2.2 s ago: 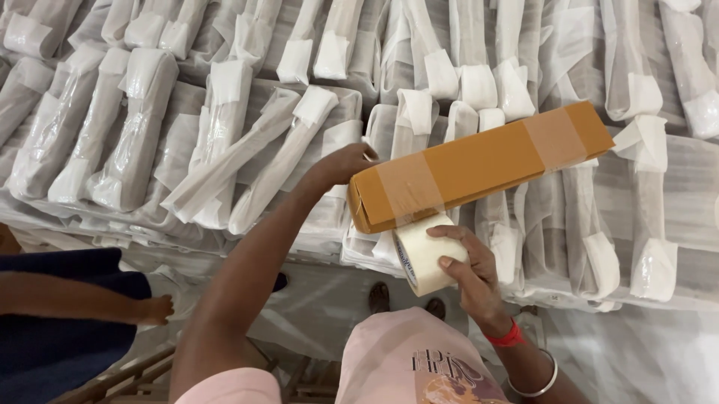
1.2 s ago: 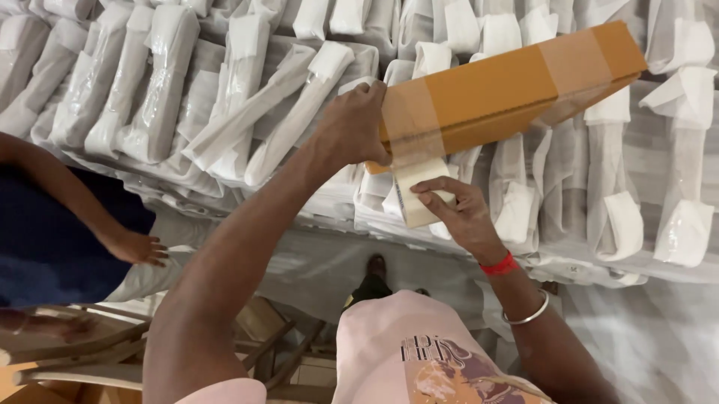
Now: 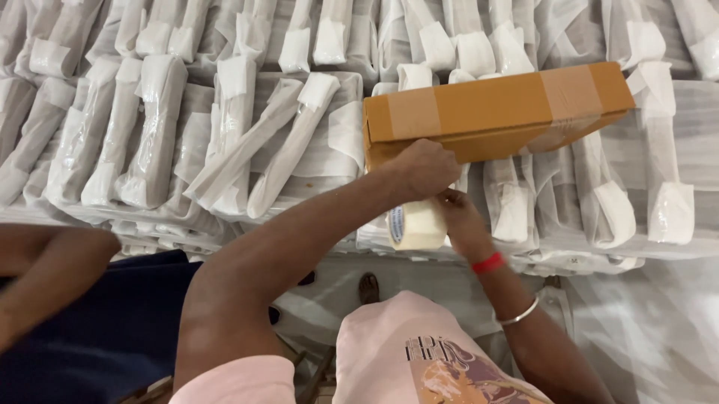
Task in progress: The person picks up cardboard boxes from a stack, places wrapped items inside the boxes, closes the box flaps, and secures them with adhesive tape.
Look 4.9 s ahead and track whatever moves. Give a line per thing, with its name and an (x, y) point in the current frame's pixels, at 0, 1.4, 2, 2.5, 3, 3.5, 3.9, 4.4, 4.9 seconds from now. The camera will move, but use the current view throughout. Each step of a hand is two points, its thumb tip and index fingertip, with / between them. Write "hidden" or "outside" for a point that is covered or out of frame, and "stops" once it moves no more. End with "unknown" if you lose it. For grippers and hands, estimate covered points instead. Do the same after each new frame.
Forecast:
taped brown cardboard box: (497, 112) (497, 112) (497, 112) (493, 125) (488, 122) (553, 103) outside outside outside
roll of clear tape: (417, 224) (491, 101) (490, 106) (491, 102) (508, 147) (497, 307) outside outside outside
left hand: (439, 182)/(436, 180) (407, 164)/(426, 150) (403, 123)/(419, 91) (437, 83)/(430, 96) (422, 129)/(435, 58) (494, 129)/(521, 47) outside/(695, 154) outside/(677, 173) outside
right hand: (430, 198)/(427, 203) (520, 53)/(500, 66) (521, 54)/(502, 67) (525, 63)/(504, 73) (551, 142)/(536, 142) (528, 304)/(510, 298) outside outside outside

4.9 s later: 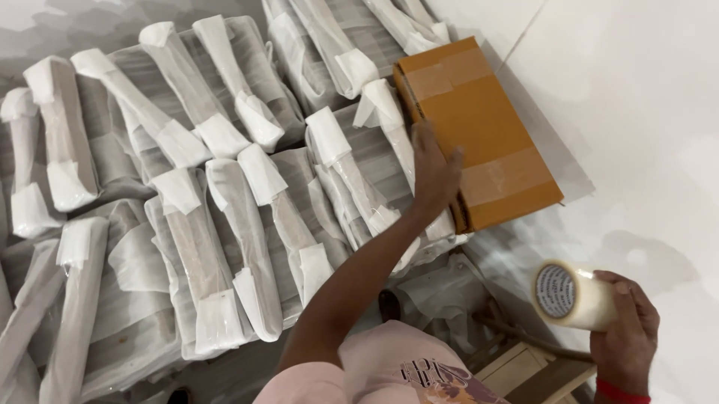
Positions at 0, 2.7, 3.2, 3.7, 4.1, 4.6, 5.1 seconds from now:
roll of clear tape: (574, 296) outside outside outside outside outside outside
narrow brown cardboard box: hidden outside outside (33, 316) (174, 248) (198, 252) (213, 272)
white foam-wrapped item: (351, 182) (351, 182) (351, 182) (351, 182) (408, 133) (167, 195) (110, 275)
left hand: (463, 149)/(433, 121) outside unknown
right hand: (626, 286)/(600, 283) outside outside (383, 202)/(398, 181) (396, 160)/(396, 157) (215, 205)/(186, 142) (228, 257)/(195, 215)

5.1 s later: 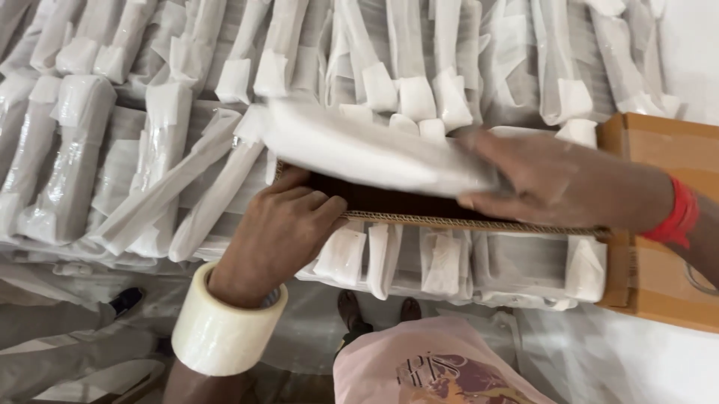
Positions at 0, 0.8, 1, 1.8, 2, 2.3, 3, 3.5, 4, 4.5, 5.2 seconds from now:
roll of clear tape: (229, 321) (226, 306) (226, 317) (286, 276) (292, 279) (291, 288) (255, 327) (256, 314) (282, 295) (293, 280) (316, 284)
narrow brown cardboard box: (438, 202) (448, 186) (452, 202) (423, 165) (434, 169) (440, 182) (457, 191) (457, 168) (434, 172) (441, 150) (433, 144)
white foam-wrapped item: (376, 151) (409, 198) (420, 207) (423, 191) (436, 188) (436, 188) hidden hidden hidden hidden hidden
white foam-wrapped item: (584, 241) (584, 241) (584, 241) (584, 241) (584, 241) (600, 154) (432, 184) (444, 172) (435, 164) (439, 162) (454, 149)
left hand: (331, 217)/(328, 213) (333, 217)/(317, 208) (326, 220)/(317, 206) (335, 195)/(322, 185) (334, 200)/(325, 191) (335, 212)/(323, 201) (348, 232)/(335, 219) (351, 223)/(334, 213) (348, 224)/(334, 209) (357, 184)/(339, 168) (305, 150)/(299, 141)
right hand: (473, 196)/(463, 139) (460, 216)/(430, 188) (457, 220)/(447, 218) (519, 178)/(519, 177) (660, 180)/(653, 180) (581, 191)/(596, 186) (488, 225)/(491, 188) (419, 196)/(413, 176) (521, 197)/(526, 189) (634, 134)/(628, 123) (587, 134)/(581, 129)

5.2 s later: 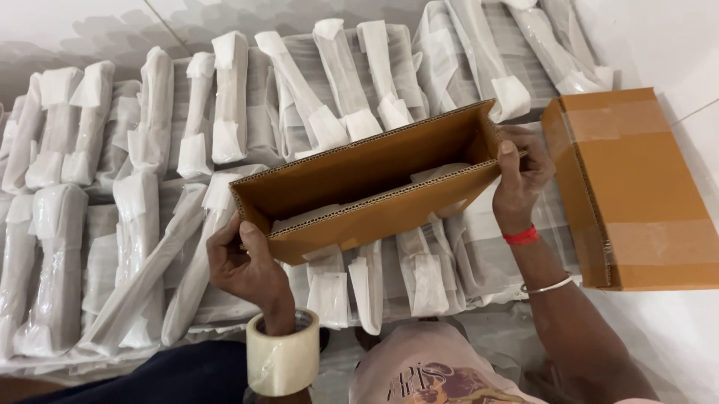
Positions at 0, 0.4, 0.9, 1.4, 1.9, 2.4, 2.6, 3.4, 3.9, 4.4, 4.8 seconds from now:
roll of clear tape: (283, 352) (269, 356) (265, 353) (271, 330) (272, 323) (285, 233) (275, 319) (280, 345) (293, 374) (255, 368) (259, 374)
narrow brown cardboard box: (365, 189) (375, 189) (372, 185) (357, 171) (387, 190) (443, 190) (458, 183) (433, 185) (422, 181) (397, 184) (398, 197)
white foam-wrapped item: (371, 200) hidden hidden hidden hidden hidden hidden (414, 206) (408, 206) (372, 206) hidden
left hand: (245, 225)/(239, 218) (256, 229)/(278, 215) (267, 219)/(260, 208) (249, 190)/(251, 193) (262, 204)/(257, 203) (315, 73)/(302, 49) (323, 172)/(331, 124) (330, 217)/(321, 193) (342, 245)/(293, 186) (272, 255)/(252, 184) (279, 223)/(275, 200)
right hand: (505, 144)/(501, 139) (508, 179)/(463, 169) (505, 151)/(480, 156) (489, 164)/(499, 160) (568, 203)/(513, 164) (463, 146)/(428, 91) (507, 126)/(489, 124) (559, 184)/(574, 142) (567, 155)/(536, 119) (540, 158)/(498, 109) (504, 166)/(496, 141)

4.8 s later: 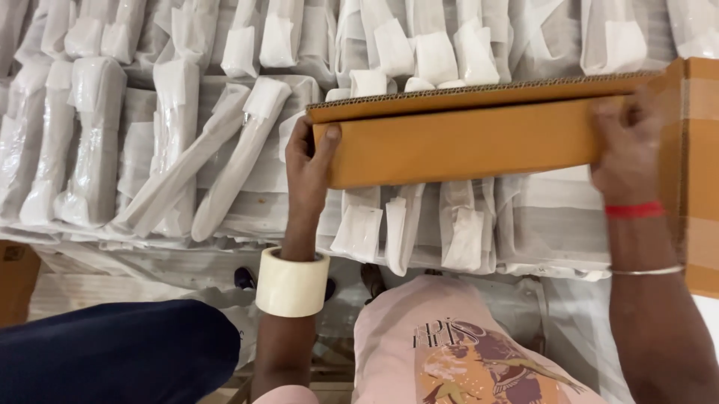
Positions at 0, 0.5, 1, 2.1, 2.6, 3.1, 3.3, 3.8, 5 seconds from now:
roll of clear tape: (292, 283) (279, 268) (244, 237) (299, 262) (313, 261) (323, 264) (323, 263) (327, 260) (314, 254)
narrow brown cardboard box: (472, 135) (464, 125) (467, 121) (446, 133) (444, 131) (439, 130) (438, 126) (448, 122) (455, 120)
left hand: (337, 135)/(332, 112) (341, 120)/(343, 107) (390, 105)/(384, 40) (438, 168)/(458, 111) (441, 167)/(443, 90) (439, 169)/(441, 91) (437, 167)/(441, 87) (443, 162)/(447, 83) (431, 167)/(434, 79)
right hand: (609, 122)/(603, 92) (460, 168)/(475, 121) (452, 170)/(454, 115) (526, 93)/(537, 89) (517, 169)/(522, 78) (513, 163)/(521, 77) (514, 162)/(522, 76) (522, 157)/(530, 72) (527, 157)/(547, 70)

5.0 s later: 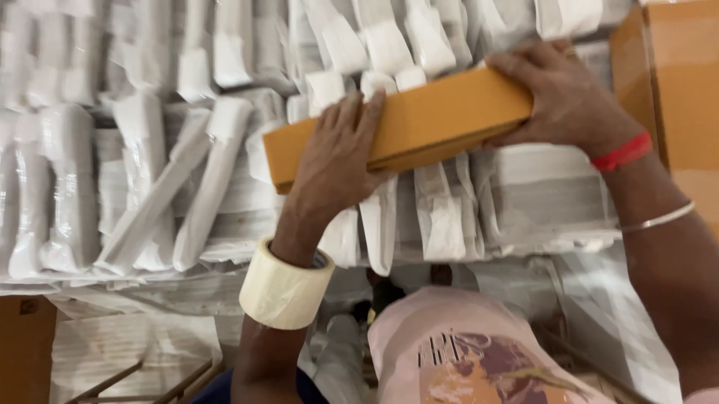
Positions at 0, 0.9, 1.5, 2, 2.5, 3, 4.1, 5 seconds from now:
roll of clear tape: (285, 284) (237, 301) (231, 302) (242, 226) (433, 70) (478, 37) (498, 33) (533, 153)
narrow brown cardboard box: (407, 126) (397, 131) (401, 129) (400, 137) (411, 142) (403, 138) stops
left hand: (394, 175)/(376, 89) (343, 197)/(291, 104) (351, 191)/(296, 121) (390, 94)/(362, 67) outside (516, 29)/(533, 11) outside (469, 53)/(442, 41)
right hand: (491, 149)/(492, 59) (487, 147)/(499, 54) (475, 135)/(488, 40) (525, 42)/(506, 14) (443, 127)/(482, 47) (449, 90)/(510, 20) (512, 55)/(522, 9) (537, 142)/(541, 114)

